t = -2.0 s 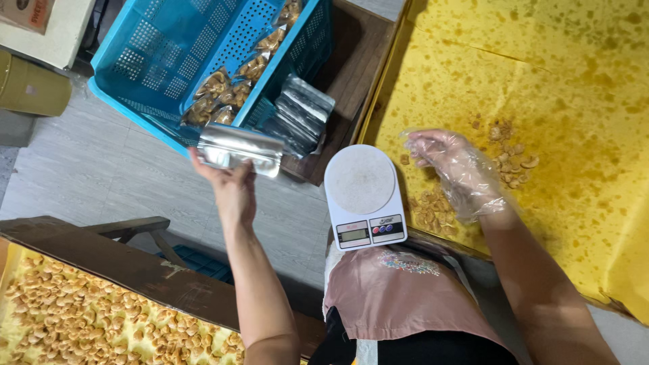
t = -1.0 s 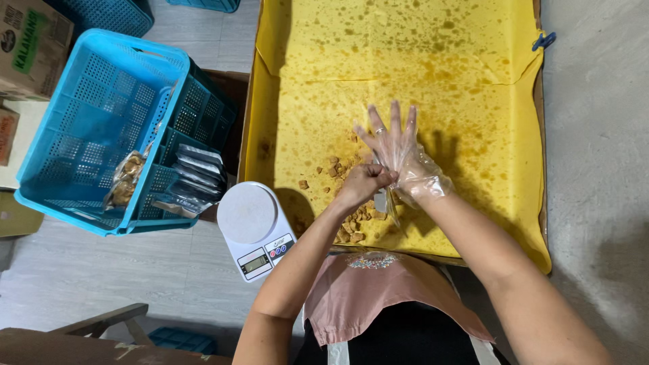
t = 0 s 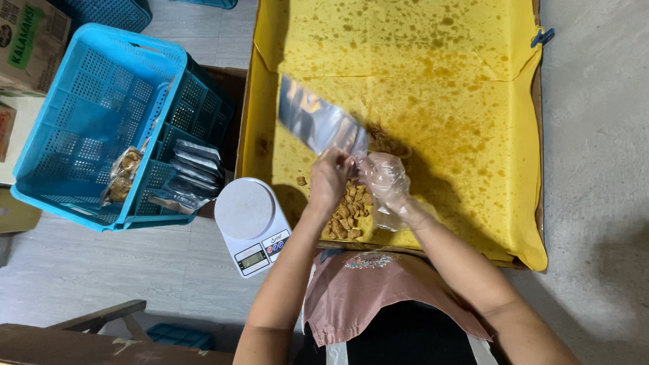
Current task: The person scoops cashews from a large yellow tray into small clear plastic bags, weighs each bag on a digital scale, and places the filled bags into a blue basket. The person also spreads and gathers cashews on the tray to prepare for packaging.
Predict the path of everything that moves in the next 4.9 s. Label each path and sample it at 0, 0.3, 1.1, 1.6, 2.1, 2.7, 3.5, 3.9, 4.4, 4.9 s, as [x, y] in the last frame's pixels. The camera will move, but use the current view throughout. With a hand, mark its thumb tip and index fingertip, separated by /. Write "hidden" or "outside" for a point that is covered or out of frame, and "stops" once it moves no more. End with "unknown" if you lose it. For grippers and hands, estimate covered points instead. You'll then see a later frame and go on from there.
silver and clear plastic pouch: [320, 121] [341, 143] [349, 139] [352, 143] [353, 150] [354, 156] [348, 136] [298, 157] [297, 156] [302, 170]
pile of cashews: [351, 201] [351, 201] [351, 201] [351, 201] [351, 201] [351, 201] [351, 201] [351, 201] [393, 182] [388, 186]
left hand: [349, 156]/[348, 156] [354, 167]/[355, 161] [334, 171]/[330, 141] [296, 141]/[293, 124] [306, 143]/[302, 136] [317, 146]/[313, 149] [325, 154]/[344, 138] [276, 179]/[289, 141] [276, 179]/[286, 140] [282, 190]/[292, 152]
right hand: [364, 164]/[359, 155] [359, 163]/[360, 167] [361, 151]/[363, 144] [417, 124]/[388, 119] [433, 135]/[408, 133] [389, 162]/[379, 162] [351, 146]/[339, 135] [319, 190]/[317, 176] [338, 225]/[325, 212] [320, 233]/[304, 219]

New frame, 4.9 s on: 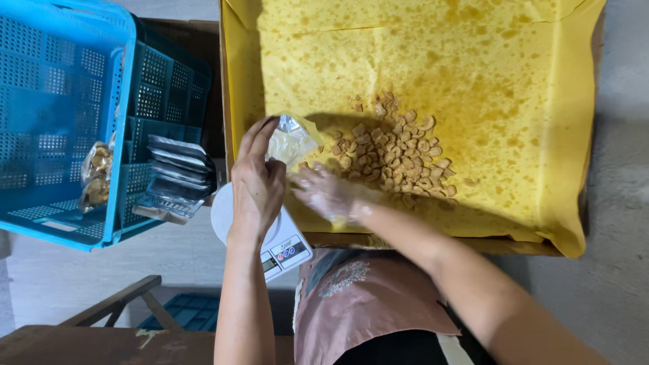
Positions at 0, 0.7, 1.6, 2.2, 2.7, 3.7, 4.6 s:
silver and clear plastic pouch: [289, 142] [286, 154] [328, 169] [400, 179] [368, 168] [353, 170] [364, 185]
pile of cashews: [390, 152] [364, 141] [367, 141] [391, 173] stops
left hand: [268, 168]/[274, 121] [277, 172]/[278, 136] [317, 188]/[317, 155] [402, 200]/[393, 165] [372, 182]/[360, 152] [346, 192]/[347, 153] [364, 198]/[358, 168]
right hand: [317, 202]/[298, 189] [358, 188]/[368, 144] [377, 161]/[379, 144] [448, 164]/[440, 157] [455, 160]/[441, 134] [404, 186]/[412, 166] [427, 175]/[386, 170]

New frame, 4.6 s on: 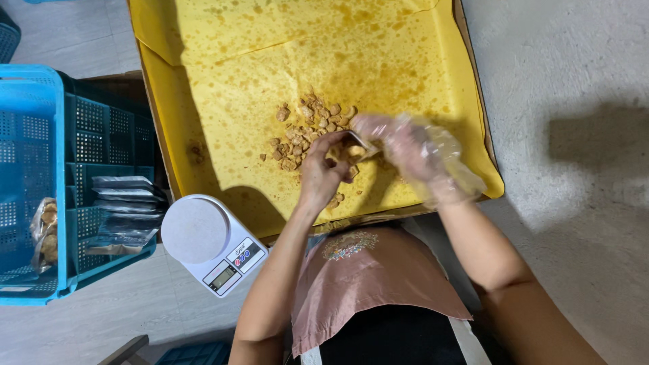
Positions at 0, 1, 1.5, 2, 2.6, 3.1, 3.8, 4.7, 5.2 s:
silver and clear plastic pouch: [351, 151] [287, 179] [348, 154] [371, 141] [274, 144] [261, 149] [332, 99] [286, 144] [263, 149]
pile of cashews: [312, 134] [312, 134] [312, 134] [312, 134] [312, 134] [313, 69] [244, 95] stops
left hand: [352, 164]/[343, 135] [283, 198]/[274, 167] [355, 170]/[343, 138] [373, 158]/[367, 125] [265, 174]/[267, 135] [257, 172]/[249, 135] [343, 118]/[324, 83] [280, 145]/[271, 117] [259, 170]/[252, 133]
right hand: [406, 124]/[367, 129] [365, 154]/[370, 132] [426, 111]/[409, 109] [391, 117]/[390, 86] [358, 106]/[345, 89] [347, 118]/[336, 99] [368, 51]/[360, 40] [371, 118]/[357, 119] [319, 168]/[314, 157]

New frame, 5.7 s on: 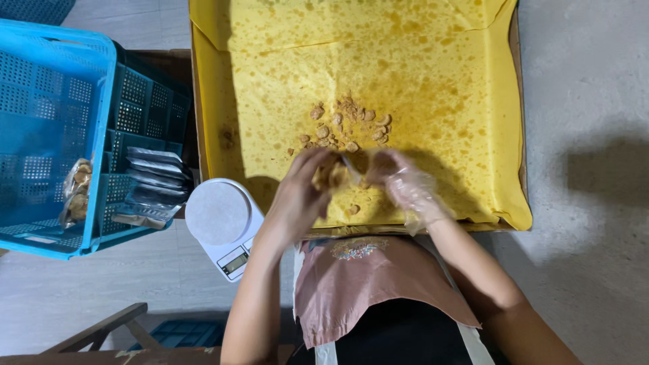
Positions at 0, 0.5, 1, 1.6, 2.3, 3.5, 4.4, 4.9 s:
silver and clear plastic pouch: [333, 173] [359, 150] [344, 157] [272, 164] [248, 174] [248, 174] [267, 134] [303, 123]
left hand: [325, 192]/[329, 149] [350, 167]/[356, 139] [334, 175]/[342, 139] [256, 193]/[250, 153] [202, 202]/[187, 179] [167, 278]/[133, 248] [205, 121]/[192, 129] [282, 138]/[280, 119]
right hand: [372, 174]/[370, 164] [417, 134]/[409, 126] [403, 197]/[408, 180] [387, 192]/[382, 182] [389, 185]/[378, 179] [258, 205]/[201, 215] [350, 181]/[335, 172] [359, 154]/[348, 143]

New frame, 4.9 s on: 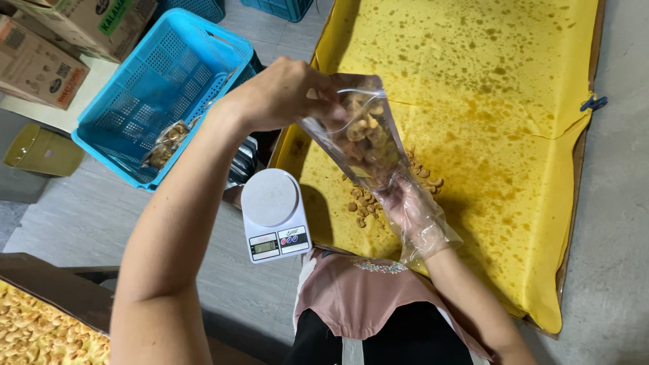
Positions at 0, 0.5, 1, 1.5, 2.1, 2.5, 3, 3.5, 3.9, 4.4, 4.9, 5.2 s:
silver and clear plastic pouch: [358, 134] [360, 142] [364, 148] [370, 144] [378, 219] [372, 208] [372, 205] [356, 208] [227, 120] [199, 113] [221, 125] [172, 95]
left hand: [343, 115]/[347, 105] [354, 97]/[344, 87] [346, 147]/[362, 137] [365, 137]/[364, 119] [374, 167]/[369, 162] [368, 150]/[367, 144] [352, 175]/[335, 167] [340, 169]/[352, 159] [219, 120]/[228, 106] [219, 127]/[216, 114] [254, 143]/[242, 131] [225, 141]/[226, 152]
right hand: [395, 170]/[389, 159] [393, 178]/[386, 168] [393, 188]/[381, 180] [389, 188]/[374, 175] [387, 162]/[387, 141] [395, 154]/[388, 143] [393, 151]/[382, 146] [371, 154]/[363, 150] [366, 115]/[352, 118] [331, 153]/[323, 160] [268, 145]/[271, 158] [282, 147]/[279, 154]

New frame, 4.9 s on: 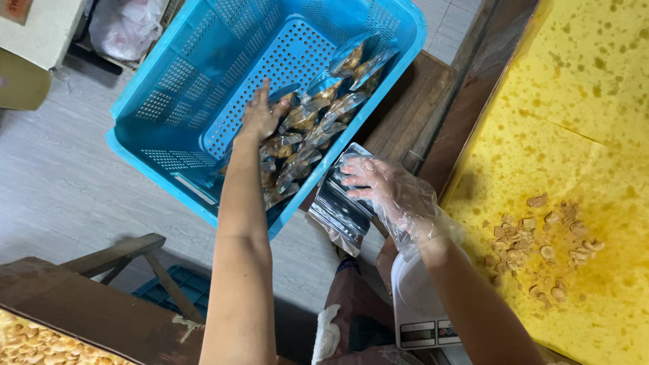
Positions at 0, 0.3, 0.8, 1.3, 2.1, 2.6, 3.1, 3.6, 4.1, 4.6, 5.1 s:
silver and clear plastic pouch: hidden hidden [269, 172] [250, 169] [390, 161] [477, 145] [453, 163] [502, 177] [491, 200] [474, 224] [458, 221]
left hand: [283, 103]/[265, 80] [261, 111]/[257, 123] [262, 172]/[248, 166] [244, 164]/[248, 163] [433, 183]/[437, 179] [454, 191]/[462, 179] [456, 202]/[471, 183] [471, 203]/[485, 161] [421, 157]/[411, 144] [413, 176]/[404, 162] [382, 168]/[377, 177]
right hand: [363, 160]/[345, 162] [375, 158]/[356, 156] [349, 201]/[333, 194] [414, 203]/[399, 191] [524, 222]/[505, 199] [493, 212]/[479, 201] [484, 208]/[471, 206] [521, 216]/[511, 193] [576, 253]/[566, 237] [563, 288]/[530, 254] [544, 255]/[526, 243]

